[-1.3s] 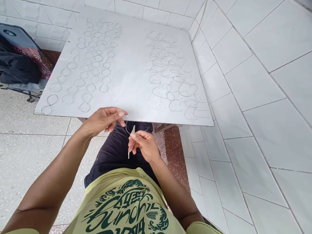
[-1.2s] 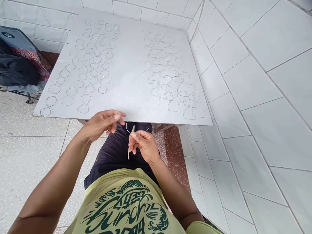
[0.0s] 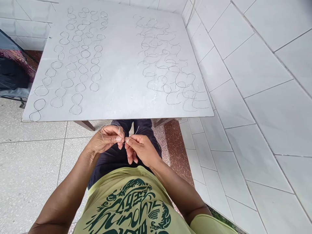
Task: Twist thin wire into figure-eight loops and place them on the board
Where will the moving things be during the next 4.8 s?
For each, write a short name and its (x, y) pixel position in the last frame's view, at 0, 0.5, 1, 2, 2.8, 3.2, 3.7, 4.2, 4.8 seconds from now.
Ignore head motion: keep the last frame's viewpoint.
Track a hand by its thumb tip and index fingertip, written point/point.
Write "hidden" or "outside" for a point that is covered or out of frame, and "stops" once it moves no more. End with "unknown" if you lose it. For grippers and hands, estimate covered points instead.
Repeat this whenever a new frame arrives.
thin wire loop: (120, 132) (121, 132) (122, 131) (125, 133) (127, 131) (128, 131) (124, 131) (123, 132) (131, 136)
left hand: (122, 140)/(123, 137) (122, 140)/(122, 138) (122, 139)/(122, 136) (125, 131)/(125, 130) (127, 132)/(128, 133) (126, 135)/(129, 131) (122, 133)/(123, 130) (122, 132)/(124, 130) (128, 133)/(130, 133)
right hand: (125, 137)/(127, 147) (124, 138)/(124, 148) (127, 132)/(127, 144) (131, 132)/(127, 141) (134, 132)/(130, 139) (133, 131)/(132, 138) (136, 129)/(130, 137) (135, 132)/(130, 133) (135, 121)/(132, 122)

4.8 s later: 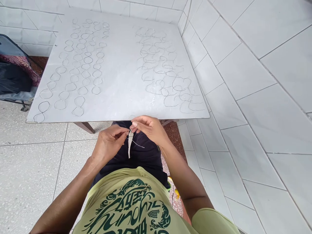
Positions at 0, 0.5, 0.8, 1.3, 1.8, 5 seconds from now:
thin wire loop: (131, 136) (130, 138) (126, 132) (124, 121) (125, 117) hidden
left hand: (128, 133)/(131, 133) (131, 135)/(129, 139) (126, 129)/(126, 131) (122, 119)/(123, 121) (121, 113)/(122, 114) (128, 53)/(123, 54)
right hand: (135, 122)/(132, 123) (133, 121)/(129, 123) (140, 114)/(134, 119) (148, 118)/(138, 122) (141, 112)/(138, 116) (143, 107)/(138, 114)

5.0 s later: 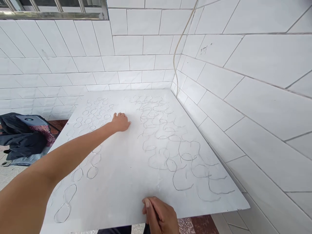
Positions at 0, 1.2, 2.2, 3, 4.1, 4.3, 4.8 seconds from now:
left hand: (131, 122)/(127, 121) outside/(134, 225) outside outside outside outside outside
right hand: (148, 203)/(143, 212) (132, 196)/(132, 196) outside (130, 233)/outside (135, 233)/outside outside outside

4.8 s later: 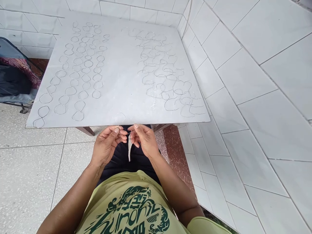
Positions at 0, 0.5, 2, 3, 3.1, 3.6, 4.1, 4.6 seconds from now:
left hand: (120, 130)/(123, 129) (121, 130)/(123, 130) (124, 137)/(126, 136) (126, 133)/(127, 134) (127, 133)/(127, 136) (122, 128)/(124, 127) (117, 128)/(118, 127) (119, 119)/(120, 121)
right hand: (135, 125)/(129, 131) (131, 131)/(127, 134) (132, 125)/(131, 135) (127, 143)/(124, 141) (127, 144)/(123, 143) (122, 144)/(124, 145) (123, 141)/(122, 144) (135, 134)/(132, 140)

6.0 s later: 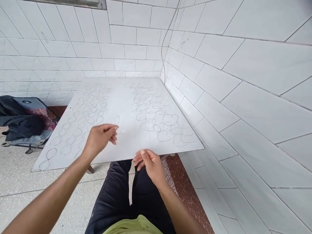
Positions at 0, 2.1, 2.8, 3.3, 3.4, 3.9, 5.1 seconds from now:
thin wire loop: (108, 90) hidden hidden hidden hidden (121, 110) (127, 164)
left hand: (118, 128)/(118, 131) (110, 93)/(106, 94) (106, 89)/(103, 90) (114, 94)/(111, 91) unknown
right hand: (141, 151)/(136, 156) (139, 152)/(134, 155) (139, 150)/(137, 157) (139, 151)/(134, 155) (139, 151)/(135, 155) (143, 136)/(139, 136) (128, 164)/(130, 171)

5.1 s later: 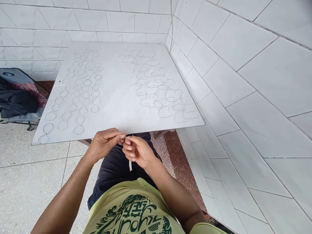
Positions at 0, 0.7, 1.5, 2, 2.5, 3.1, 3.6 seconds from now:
thin wire loop: (125, 137) (125, 131) (117, 136) (118, 140) (112, 135) (117, 144) (119, 143)
left hand: (124, 137)/(128, 138) (125, 141)/(126, 145) (119, 145)/(122, 146) (120, 148)/(123, 148) (119, 143)/(121, 148) (113, 138)/(116, 138) (112, 139)/(116, 144)
right hand: (127, 138)/(129, 144) (128, 135)/(128, 141) (128, 134)/(127, 139) (128, 134)/(128, 139) (126, 138)/(124, 142) (126, 142)/(124, 147) (120, 150)/(117, 151)

